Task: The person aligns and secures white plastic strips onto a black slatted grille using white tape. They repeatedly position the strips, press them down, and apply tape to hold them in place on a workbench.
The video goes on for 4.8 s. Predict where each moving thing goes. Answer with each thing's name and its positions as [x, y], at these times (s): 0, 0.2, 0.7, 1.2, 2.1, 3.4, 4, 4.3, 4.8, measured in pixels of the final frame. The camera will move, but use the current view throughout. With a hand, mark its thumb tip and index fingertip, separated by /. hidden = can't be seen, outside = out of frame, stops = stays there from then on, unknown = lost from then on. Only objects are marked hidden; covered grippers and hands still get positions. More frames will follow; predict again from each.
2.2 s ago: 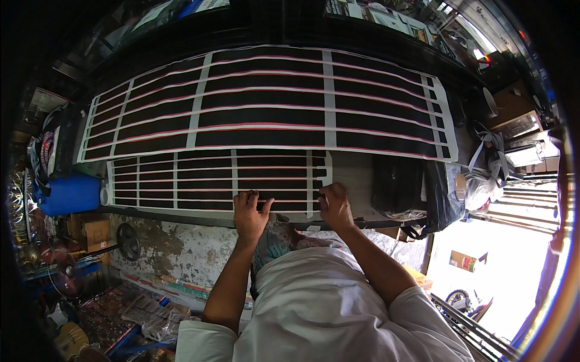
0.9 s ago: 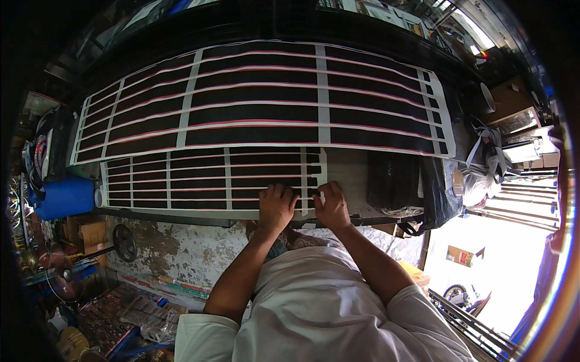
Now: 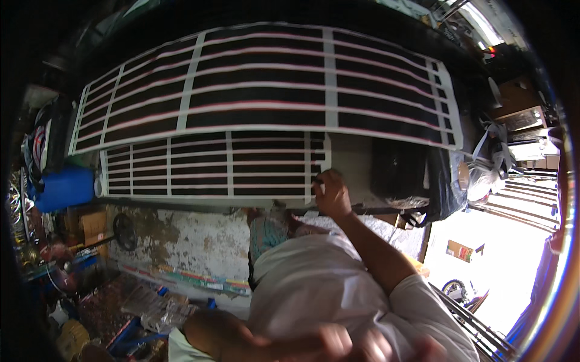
left hand: outside outside [302, 353]/[277, 326] [248, 193]/[249, 180] [266, 202]/[258, 188] [302, 186]/[304, 180] [304, 184]/[306, 178] [298, 182]/[300, 177] [298, 183]/[301, 178]

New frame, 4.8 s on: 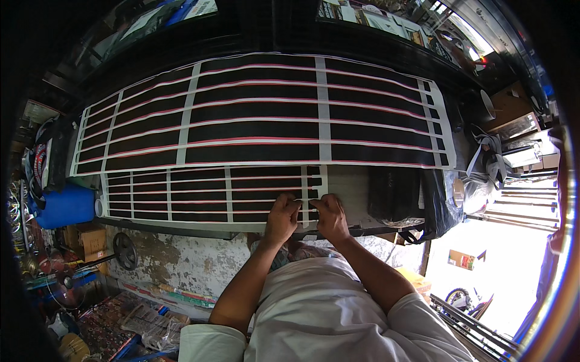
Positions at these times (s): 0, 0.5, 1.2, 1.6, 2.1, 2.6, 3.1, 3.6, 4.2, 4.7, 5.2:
left hand: [298, 208]/[301, 203] [307, 210]/[307, 203] [298, 211]/[298, 204] [233, 204]/[229, 190] stops
right hand: [323, 214]/[313, 201] [320, 208]/[318, 203] [318, 206]/[320, 204] [309, 192]/[319, 194] [315, 190]/[320, 195] [316, 192]/[320, 195] [316, 193]/[320, 195] [317, 192]/[321, 195] [322, 196]/[320, 191] stops

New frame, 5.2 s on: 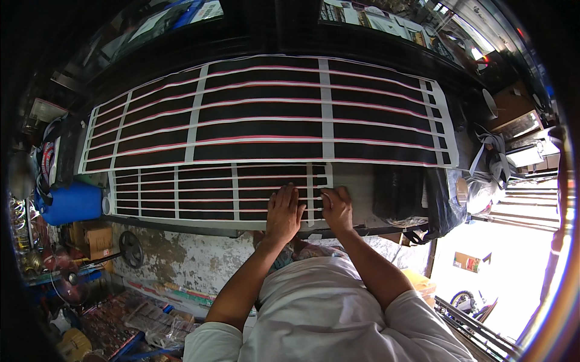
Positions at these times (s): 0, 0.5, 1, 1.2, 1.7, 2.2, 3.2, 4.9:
left hand: [302, 207]/[296, 190] [298, 198]/[304, 189] [297, 198]/[305, 189] [299, 197]/[305, 189] [311, 197]/[314, 189] [306, 197]/[307, 192] [238, 193]/[234, 180] [305, 191]/[305, 183]
right hand: [327, 196]/[325, 191] [324, 199]/[317, 190] [321, 198]/[316, 191] [325, 197]/[317, 190] [328, 196]/[321, 191] [327, 194]/[324, 188] [320, 180]/[325, 180] [326, 185]/[324, 179]

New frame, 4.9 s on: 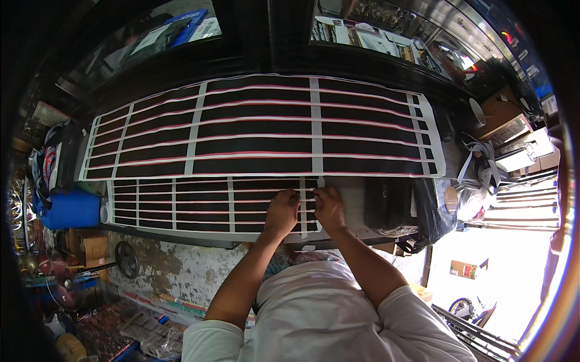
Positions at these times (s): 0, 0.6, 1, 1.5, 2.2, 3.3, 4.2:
left hand: [299, 204]/[298, 196] [304, 203]/[304, 197] [294, 196]/[295, 191] [236, 195]/[231, 183] [254, 190]/[253, 180] [281, 187]/[281, 183] [297, 191]/[300, 184]
right hand: [319, 198]/[317, 192] [318, 200]/[316, 194] [317, 194]/[318, 191] [312, 182]/[318, 183] [316, 185]/[320, 184] [318, 190]/[320, 185] [318, 201]/[314, 190]

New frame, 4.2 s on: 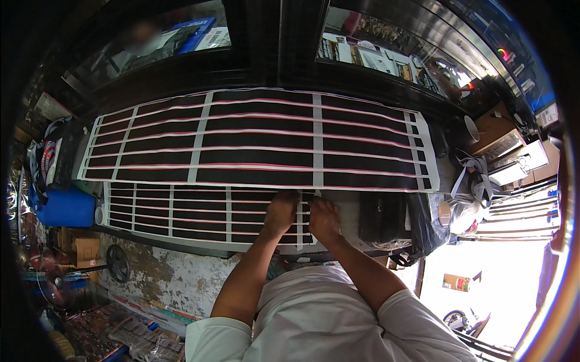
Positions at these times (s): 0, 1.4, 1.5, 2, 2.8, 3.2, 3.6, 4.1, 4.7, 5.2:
left hand: [294, 204]/[297, 197] [241, 200]/[232, 186] [241, 201]/[232, 185] stops
right hand: [314, 214]/[311, 203] [309, 192]/[314, 191] [308, 190]/[314, 191] [313, 186]/[319, 181] [308, 179]/[322, 178] [309, 181]/[321, 180] [311, 186]/[320, 185] [311, 193]/[317, 190] [310, 196]/[307, 182] [306, 191]/[304, 184]

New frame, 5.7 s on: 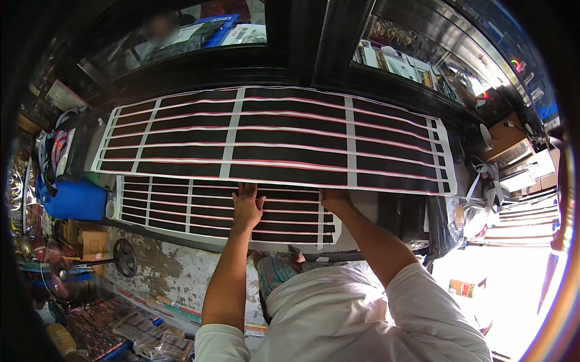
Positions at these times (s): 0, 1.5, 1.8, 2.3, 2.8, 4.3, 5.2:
left hand: [263, 198]/[254, 182] [294, 249]/[290, 227] [294, 250]/[290, 228] [295, 249]/[291, 228] [294, 250]/[289, 229] [306, 251]/[305, 229] [318, 246]/[318, 226]
right hand: [323, 200]/[321, 192] [333, 192]/[339, 184] [325, 189]/[332, 180] [329, 192]/[338, 188] [323, 189]/[325, 177] [324, 235]/[330, 227] [329, 233]/[332, 233]

